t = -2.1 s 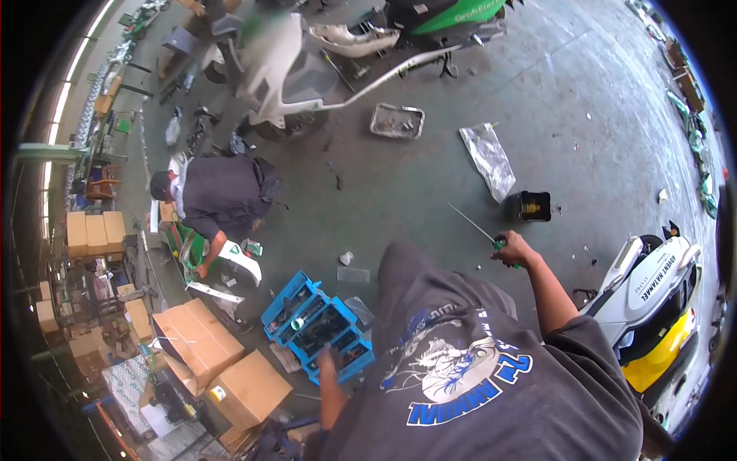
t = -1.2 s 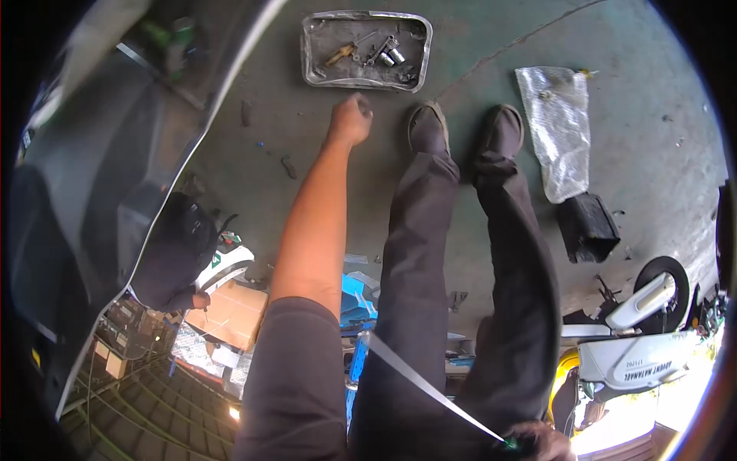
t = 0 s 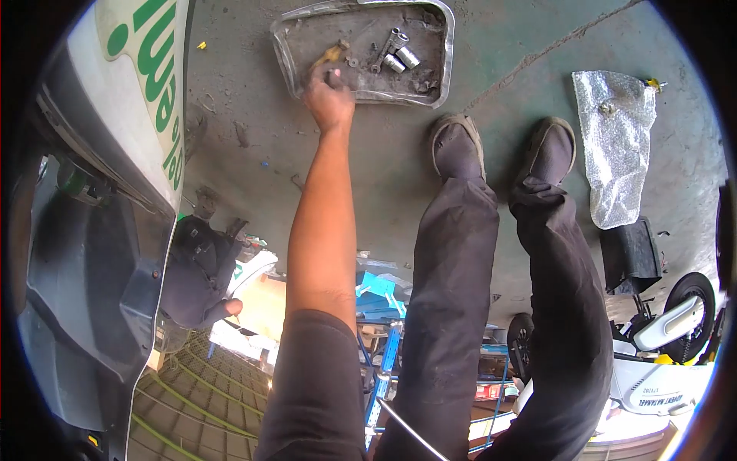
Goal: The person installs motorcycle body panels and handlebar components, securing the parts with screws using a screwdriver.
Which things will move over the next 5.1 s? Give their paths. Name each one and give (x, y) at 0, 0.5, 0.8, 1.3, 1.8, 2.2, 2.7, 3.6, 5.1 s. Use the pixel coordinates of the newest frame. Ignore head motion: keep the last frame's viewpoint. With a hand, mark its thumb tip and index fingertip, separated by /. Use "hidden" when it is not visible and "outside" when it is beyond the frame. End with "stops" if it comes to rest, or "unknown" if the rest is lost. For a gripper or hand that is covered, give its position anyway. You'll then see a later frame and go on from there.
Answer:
long green-handled screwdriver: (420, 439) (415, 435) (420, 432) outside outside hidden hidden hidden hidden
metal parts tray with tools: (364, 52) (368, 54) (365, 51) (388, 57) (388, 57) (388, 57) (388, 57) hidden hidden
left hand: (336, 71)/(331, 69) (350, 44)/(342, 46) (349, 37)/(341, 36) (346, 122)/(354, 115) unknown
right hand: (472, 225)/(460, 191) (492, 252)/(477, 217) (520, 339)/(502, 303) outside outside unknown

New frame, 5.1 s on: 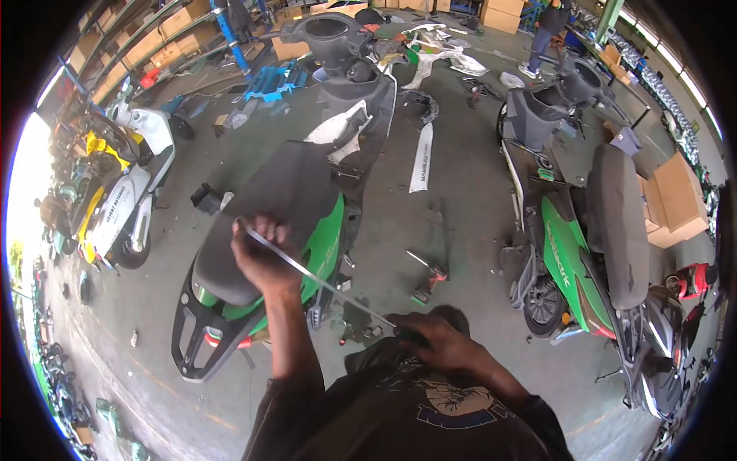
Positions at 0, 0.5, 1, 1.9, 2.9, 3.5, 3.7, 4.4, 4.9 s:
long green-handled screwdriver: (346, 300) (333, 177) (329, 111) (368, 107) (365, 160) (400, 153) (399, 154) (391, 144) (392, 150)
grey rag with yellow trim: hidden hidden hidden (288, 142) (353, 173) (353, 182) stops
left hand: (236, 225)/(248, 230) (213, 226)/(218, 225) (248, 88)/(243, 99) (317, 100)/(305, 105) (339, 151)/(344, 152) (361, 159)/(354, 156) (362, 154)/(359, 153) (380, 133)/(374, 137) (378, 141)/(374, 147)
right hand: (404, 343)/(394, 313) (381, 72)/(384, 52) (387, 29)/(380, 23) (422, 164)/(416, 166) (377, 170)/(377, 172) (399, 154)/(398, 156) (399, 150)/(397, 154) (395, 153)/(391, 153) (398, 158)/(393, 156)

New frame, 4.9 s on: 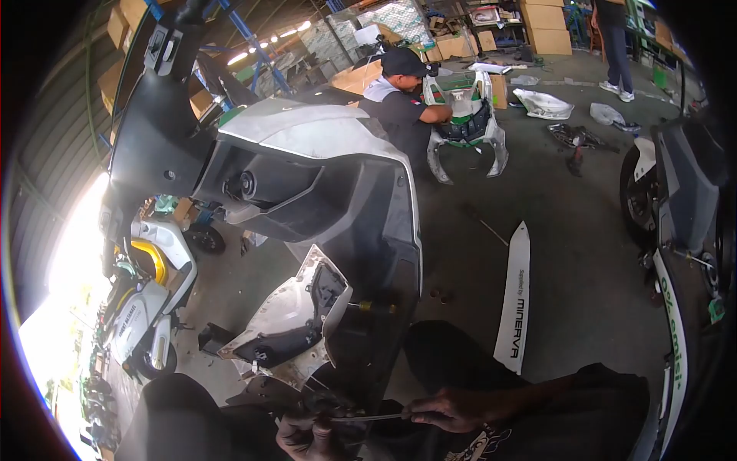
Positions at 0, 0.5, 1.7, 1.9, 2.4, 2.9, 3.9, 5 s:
long green-handled screwdriver: (389, 417) (398, 410) (394, 384) (396, 372) (396, 360) (385, 355) (385, 341) (392, 335)
left hand: (322, 419)/(318, 426) (332, 413)/(317, 413) (381, 427)/(383, 419) (383, 414)/(390, 412) (381, 402)/(389, 401) (369, 392)/(371, 392) (377, 385)/(366, 370) (380, 385)/(372, 369)
right hand: (416, 424)/(402, 417) (419, 416)/(408, 409) (399, 327)/(396, 334) (402, 316)/(399, 324) (403, 303)/(400, 312) (397, 301)/(392, 309) (396, 306)/(387, 305) (409, 291)/(389, 299)

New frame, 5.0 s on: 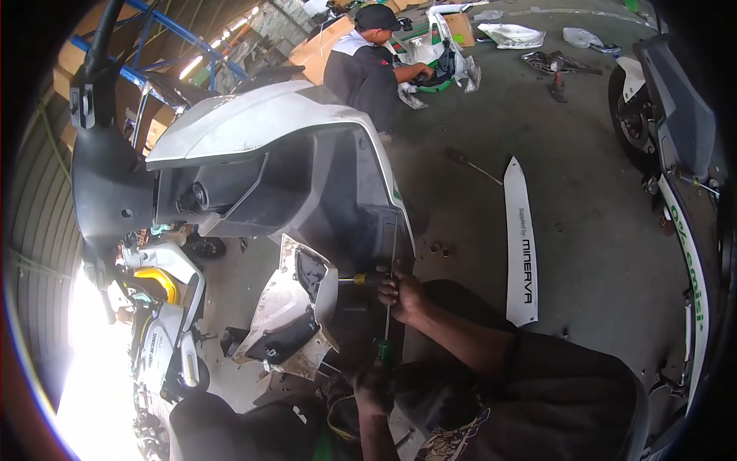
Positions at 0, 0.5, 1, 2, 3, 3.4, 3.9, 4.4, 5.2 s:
long green-handled screwdriver: (388, 309) (381, 309) (384, 305) (389, 316) (384, 327) (417, 274) (365, 378) (367, 394) (364, 327)
left hand: (383, 364)/(373, 350) (385, 366)/(365, 352) (382, 364)/(369, 349) (392, 365)/(375, 350) (362, 357)/(369, 352) (378, 348)/(376, 346) (314, 400)/(306, 387) (322, 423)/(314, 413) (390, 401)/(370, 360)
right hand: (399, 258)/(379, 270) (395, 253)/(376, 264) (394, 251)/(381, 258) (392, 245)/(385, 251) (386, 258)/(378, 263) (418, 280)/(408, 285) (409, 362)/(395, 357) (407, 372)/(395, 369) (359, 329)/(347, 334)

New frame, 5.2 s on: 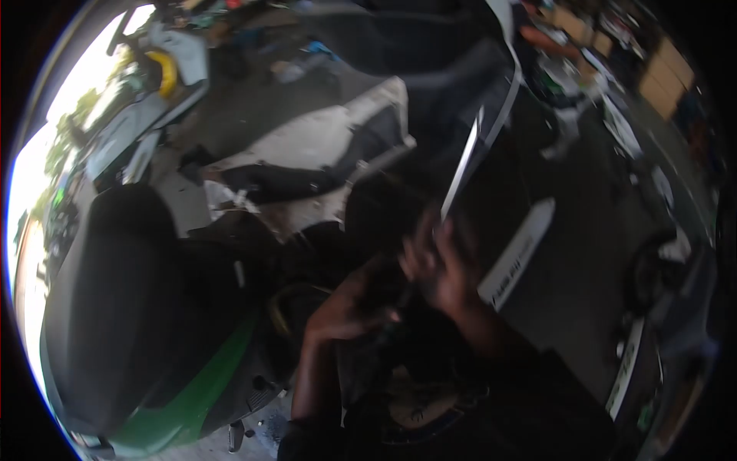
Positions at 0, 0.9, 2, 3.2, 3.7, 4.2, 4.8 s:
long green-handled screwdriver: (438, 225) (450, 158) (442, 149) (439, 140) (441, 142) (434, 149) (446, 163)
left hand: (398, 320)/(397, 262) (421, 197)/(419, 187) (404, 203)/(410, 185) (371, 164)/(430, 182) (383, 188)/(406, 189) (398, 213)/(394, 176) (416, 218)/(413, 190)
right hand: (447, 224)/(421, 220) (487, 106)/(484, 99) (484, 106)/(477, 104) (480, 101)/(479, 97) (481, 101)/(476, 99) (486, 104)/(478, 98) (486, 108)/(487, 103)

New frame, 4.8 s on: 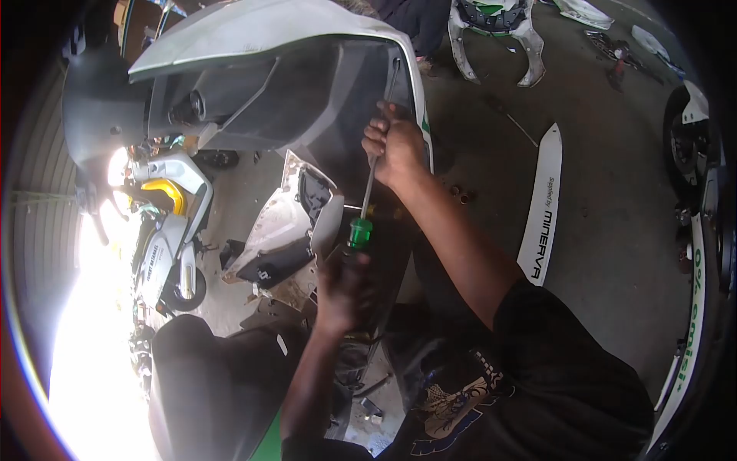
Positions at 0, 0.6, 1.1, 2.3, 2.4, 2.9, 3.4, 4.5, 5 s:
long green-handled screwdriver: (368, 194) (373, 190) (376, 193) (367, 194) (365, 187) (369, 196) (363, 197) (376, 273) (488, 246)
grey rag with yellow trim: hidden hidden hidden hidden hidden hidden hidden (292, 342) (320, 352)
left hand: (364, 260)/(351, 237) (371, 263)/(357, 234) (359, 256)/(341, 223) (332, 259)/(355, 257) (334, 258)/(355, 254) (339, 279)/(351, 280) (355, 282)/(347, 271) (302, 345)/(290, 332) (364, 280)/(356, 274)
right hand: (384, 107)/(382, 102) (389, 112)/(379, 106) (390, 100)/(385, 103) (365, 188)/(362, 177) (359, 198)/(361, 183) (352, 193)/(331, 210) (344, 188)/(339, 210) (357, 199)/(349, 231) (493, 289)/(488, 299)

